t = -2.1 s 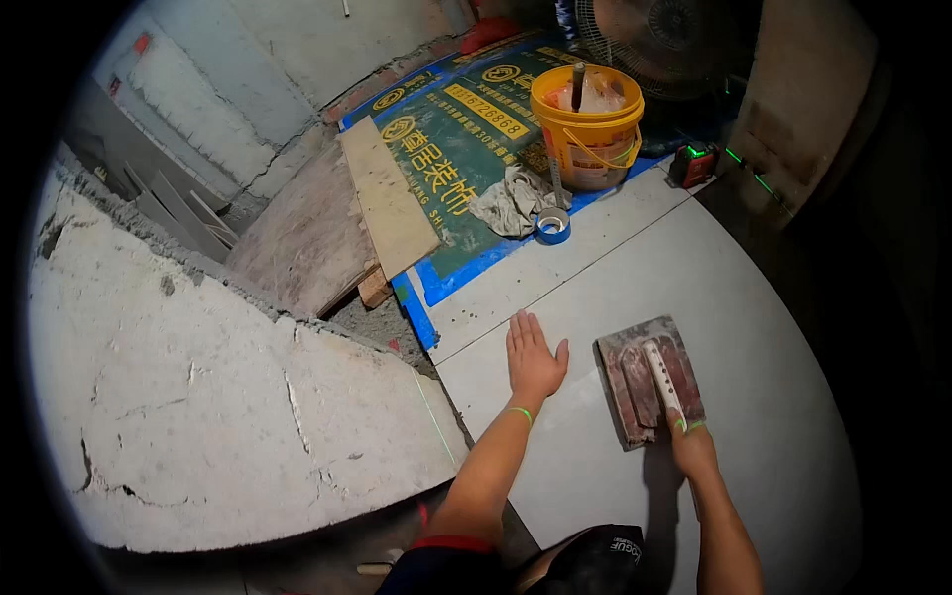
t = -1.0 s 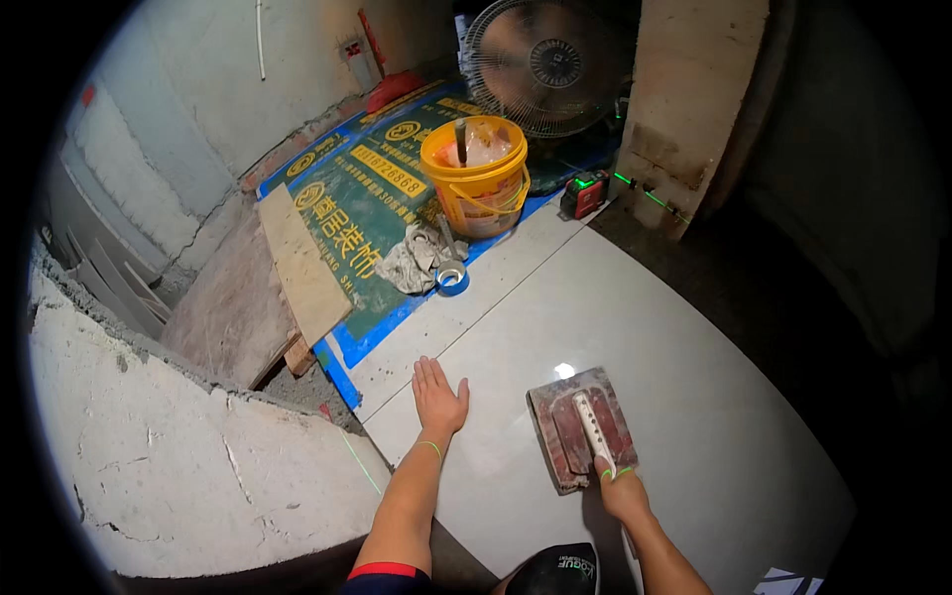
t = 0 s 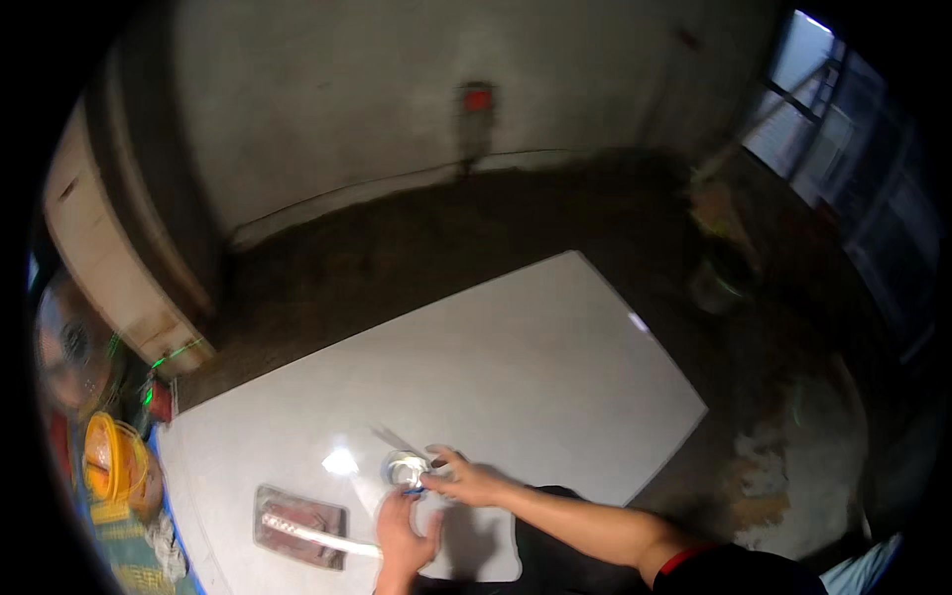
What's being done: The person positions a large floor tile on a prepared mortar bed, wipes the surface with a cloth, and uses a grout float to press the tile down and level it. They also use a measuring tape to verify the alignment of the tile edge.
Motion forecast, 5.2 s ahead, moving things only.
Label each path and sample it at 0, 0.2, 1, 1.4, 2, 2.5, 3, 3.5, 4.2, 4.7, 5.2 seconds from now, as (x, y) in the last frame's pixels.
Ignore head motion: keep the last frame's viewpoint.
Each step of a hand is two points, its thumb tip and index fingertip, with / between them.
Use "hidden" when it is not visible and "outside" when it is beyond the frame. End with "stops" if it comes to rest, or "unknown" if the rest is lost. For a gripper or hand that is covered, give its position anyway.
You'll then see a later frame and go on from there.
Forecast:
blue-ringed gauge with upright ruler: (406, 473) (575, 450) (675, 418) (675, 415) (636, 360) (570, 275) (575, 274) (505, 330) (226, 482) (196, 481) (198, 483)
left hand: (439, 516)/(418, 497) (583, 502)/(576, 475) (463, 504)/(423, 490) (466, 503)/(425, 487) (463, 456)/(426, 436) (443, 408)/(407, 390) (443, 409)/(409, 389) (452, 396)/(420, 379) (247, 486)/(227, 486) (216, 485)/(193, 498) (214, 488)/(194, 504)
right hand: (427, 479)/(431, 455) (564, 452)/(571, 445) (687, 417)/(691, 421) (681, 427)/(690, 429) (630, 374)/(641, 365) (564, 281)/(574, 275) (569, 282)/(579, 276) (507, 346)/(516, 331) (311, 420)/(309, 391) (317, 414)/(317, 390) (318, 418)/(324, 393)

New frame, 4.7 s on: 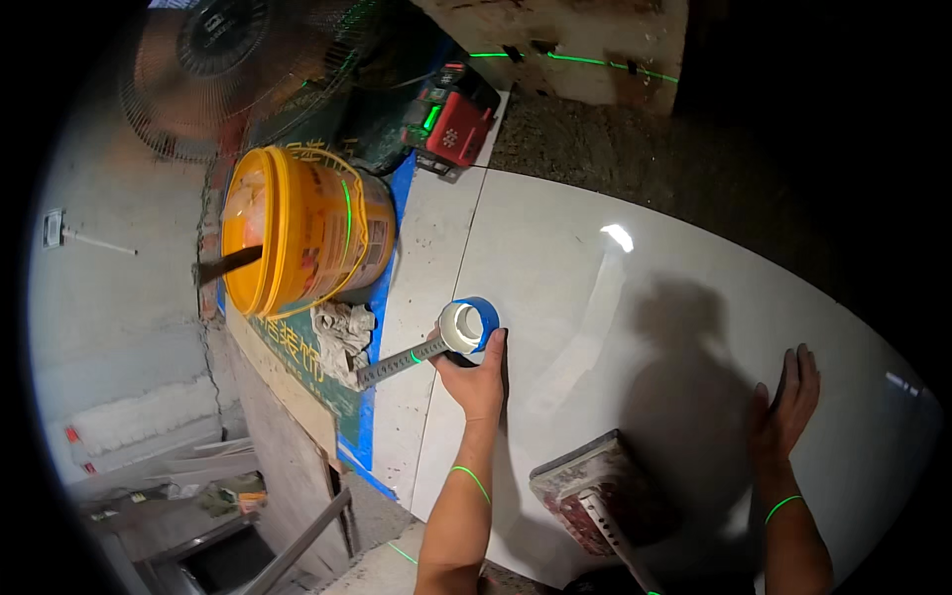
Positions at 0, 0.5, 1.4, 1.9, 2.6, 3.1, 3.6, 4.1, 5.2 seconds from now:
red tile-beating float with white handle: (602, 497) (602, 497) (602, 497) outside (692, 368) (770, 488) (848, 486) (904, 486) (788, 569)
blue-ringed gauge with upright ruler: (467, 324) (467, 324) (377, 425) stops
left hand: (502, 333)/(438, 324) (496, 335)/(434, 331) (457, 425)/(415, 429) (485, 430)/(436, 414) (487, 431)/(436, 416) (484, 426)/(438, 424) (663, 477)/(612, 457) (699, 496)/(669, 479) unknown
right hand: (767, 385)/(795, 352) (762, 391)/(794, 358) (703, 503)/(722, 490) outside (700, 462)/(714, 451) (791, 516)/(775, 529) (837, 523)/(826, 520) (869, 539)/(859, 531) outside

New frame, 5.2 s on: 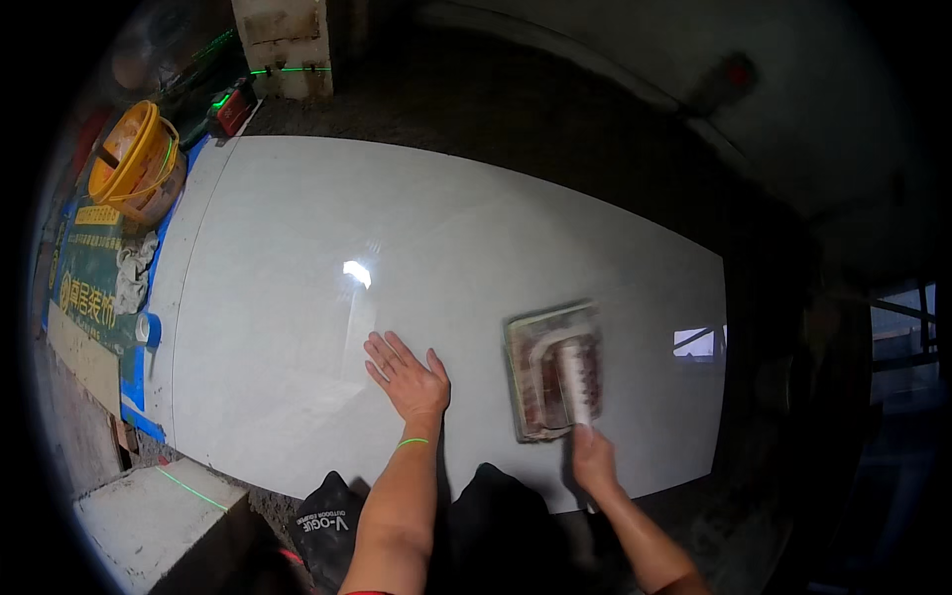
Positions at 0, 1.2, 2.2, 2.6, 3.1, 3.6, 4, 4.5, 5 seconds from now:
red tile-beating float with white handle: (555, 372) (633, 441) (671, 402) (818, 312) (810, 261) (758, 238) (588, 292) (664, 445) (628, 390)
right hand: (583, 417)/(580, 434) (652, 462)/(634, 487) (688, 416)/(681, 426) (792, 367)/(772, 372) (802, 317)/(783, 331) (775, 297)/(758, 318) (631, 303)/(615, 327) (678, 472)/(654, 493) (631, 416)/(620, 424)

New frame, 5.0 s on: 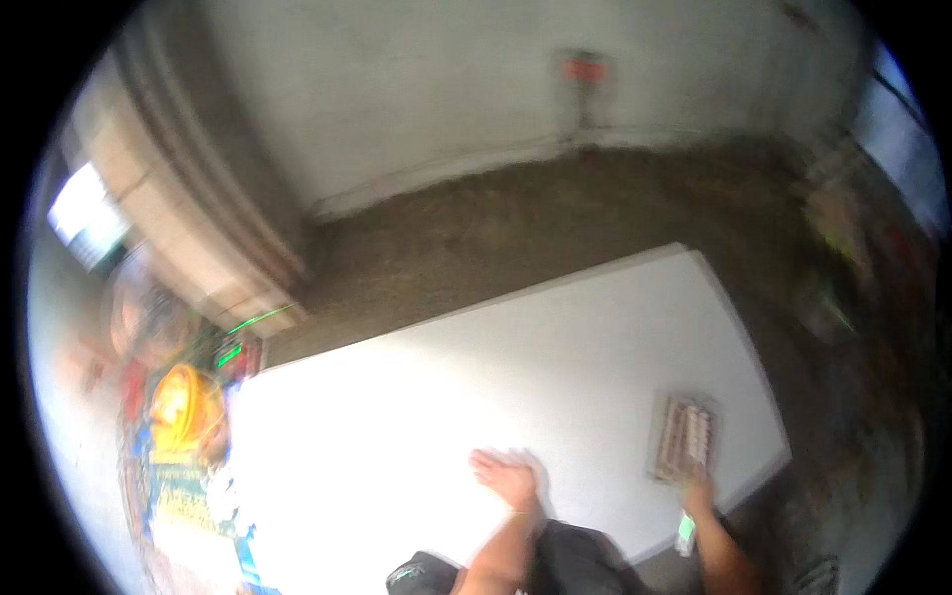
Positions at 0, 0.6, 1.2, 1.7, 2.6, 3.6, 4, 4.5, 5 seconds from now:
red tile-beating float with white handle: (684, 439) (494, 387) (361, 386) (380, 383) (374, 493) (325, 512) (352, 523) (367, 507) (367, 507)
left hand: (516, 451)/(476, 450) (341, 447)/(314, 446) unknown
right hand: (688, 463)/(686, 472) (525, 399)/(548, 410) (389, 388)/(409, 394) (403, 383)/(426, 389) (401, 487)/(421, 479) (347, 504)/(364, 501) (374, 522)/(401, 509) (420, 398)/(420, 376) (417, 380)/(423, 352)

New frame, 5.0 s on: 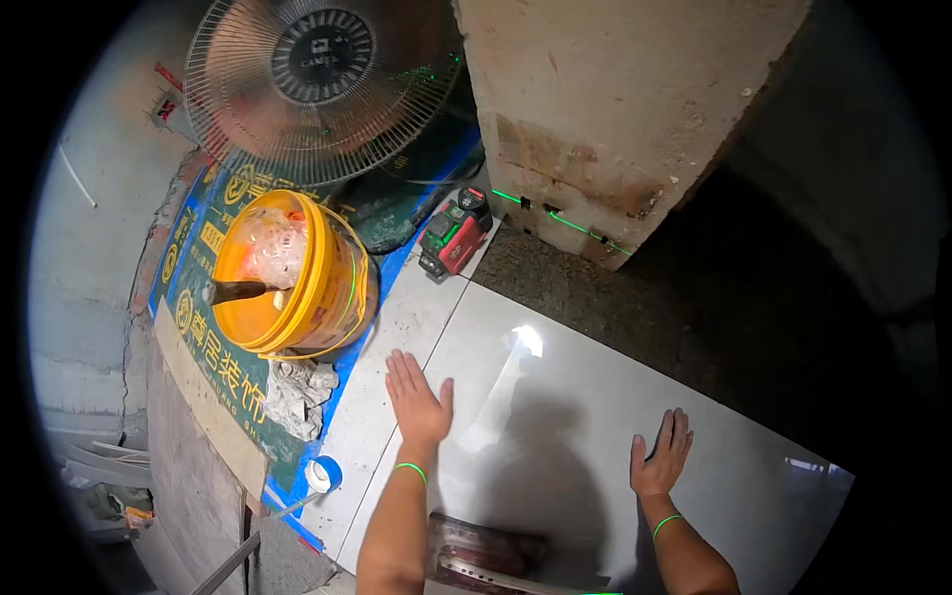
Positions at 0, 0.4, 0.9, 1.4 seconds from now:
left hand: (446, 382)/(409, 354) (399, 389)/(365, 372) (358, 387)/(322, 366) (361, 389)/(323, 365)
right hand: (639, 440)/(671, 413) (640, 441)/(672, 413) (650, 439)/(678, 414) (485, 299)/(512, 264)

